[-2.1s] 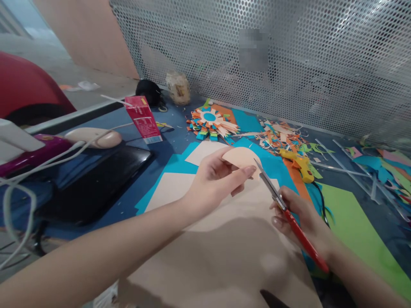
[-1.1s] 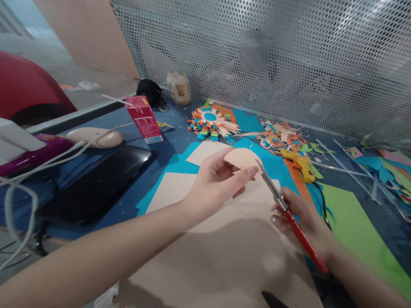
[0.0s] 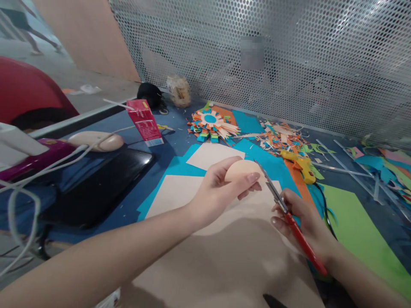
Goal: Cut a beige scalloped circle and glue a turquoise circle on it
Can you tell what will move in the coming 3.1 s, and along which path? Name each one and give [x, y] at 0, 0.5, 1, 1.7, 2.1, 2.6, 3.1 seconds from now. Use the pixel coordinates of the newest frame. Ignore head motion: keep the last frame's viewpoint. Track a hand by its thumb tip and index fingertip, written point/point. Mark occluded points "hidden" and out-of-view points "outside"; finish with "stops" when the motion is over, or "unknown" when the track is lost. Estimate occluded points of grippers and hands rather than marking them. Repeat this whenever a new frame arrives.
folded beige paper circle: [245, 169] [250, 174] [253, 176] [251, 162] [251, 161] [236, 154] [238, 162]
red-handled scissors: [288, 216] [288, 217] [288, 217] [289, 212] stops
left hand: [262, 171]/[257, 180] [264, 178]/[259, 189] [269, 179]/[262, 188] [260, 162]/[254, 171] [257, 164]/[253, 169] [260, 162]/[243, 159] [251, 159]/[242, 162]
right hand: [265, 217]/[283, 216] [266, 218]/[281, 216] [267, 214]/[282, 216] [269, 211]/[283, 215] stops

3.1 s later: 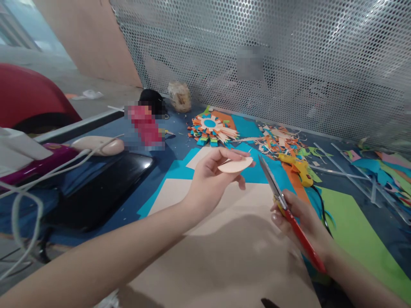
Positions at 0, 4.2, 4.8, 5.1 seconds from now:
folded beige paper circle: [236, 165] [249, 160] [246, 166] [245, 173]
left hand: [249, 163]/[240, 165] [257, 176]/[248, 181] [261, 176]/[257, 185] [265, 179]/[260, 192]

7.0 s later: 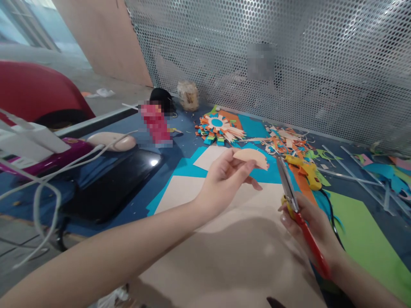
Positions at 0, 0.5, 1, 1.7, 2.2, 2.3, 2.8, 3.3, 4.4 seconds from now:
folded beige paper circle: [252, 158] [240, 146] [251, 145] [260, 147] [266, 158] [267, 159] [271, 162] [271, 163] [261, 164]
red-handled scissors: [297, 216] [296, 217] [295, 220] [295, 222] [295, 224] [295, 224] [295, 224] [295, 224] [293, 221]
left hand: [261, 161]/[250, 165] [254, 155]/[239, 158] [250, 156]/[253, 166] [256, 164]/[247, 160] [263, 167]/[250, 171] [267, 169]/[251, 173] [263, 172]/[253, 174] [264, 172]/[254, 174] [272, 175]/[253, 183]
right hand: [278, 212]/[286, 217] [276, 213]/[284, 216] [273, 219]/[284, 217] [273, 220]/[283, 218] [273, 222]/[281, 218] [273, 221]/[281, 219] [272, 222]/[282, 221] [272, 221]/[285, 222] [273, 218]/[288, 221]

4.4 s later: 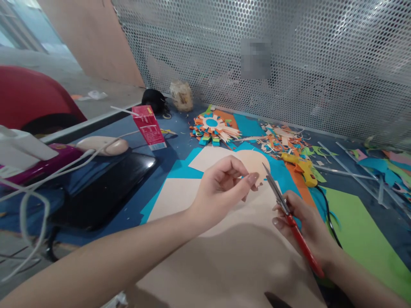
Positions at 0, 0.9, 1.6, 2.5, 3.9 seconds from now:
folded beige paper circle: [254, 163] [253, 166] [256, 161] [253, 168] [253, 187]
left hand: [265, 175]/[247, 183] [268, 178]/[251, 185] [259, 173]/[245, 180] [268, 179]/[248, 188] [277, 191]/[270, 205]

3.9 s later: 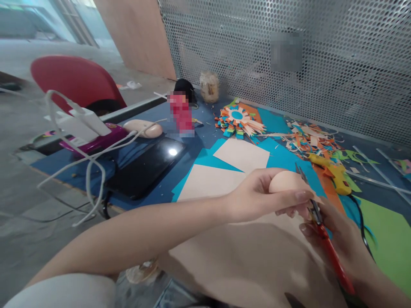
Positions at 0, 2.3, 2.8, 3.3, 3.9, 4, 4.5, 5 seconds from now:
folded beige paper circle: [289, 184] [298, 148] [304, 154] [303, 154] [300, 154] [300, 154] [293, 161] [293, 168]
left hand: [324, 192]/[307, 205] [296, 161]/[281, 167] [298, 165]/[286, 173] [297, 166]/[286, 173] [299, 166]/[286, 176] [302, 166]/[285, 177] [308, 171]/[283, 186] [314, 179]/[288, 193]
right hand: [300, 217]/[312, 227] [295, 221]/[310, 224] [295, 222]/[302, 217] [294, 221]/[303, 219] [292, 220]/[307, 222] [293, 219]/[306, 222] stops

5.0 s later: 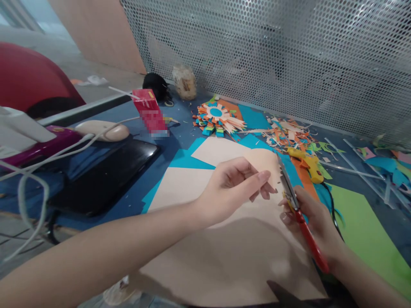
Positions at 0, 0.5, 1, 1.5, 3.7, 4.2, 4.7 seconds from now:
folded beige paper circle: [265, 163] [265, 170] [266, 176] [265, 165] [259, 138] [276, 157] [277, 157]
left hand: [283, 173]/[263, 190] [281, 180]/[274, 197] [284, 187]/[284, 206] [280, 166]/[277, 193] [260, 147]/[246, 141] [264, 162]/[253, 159] [264, 163]/[254, 158]

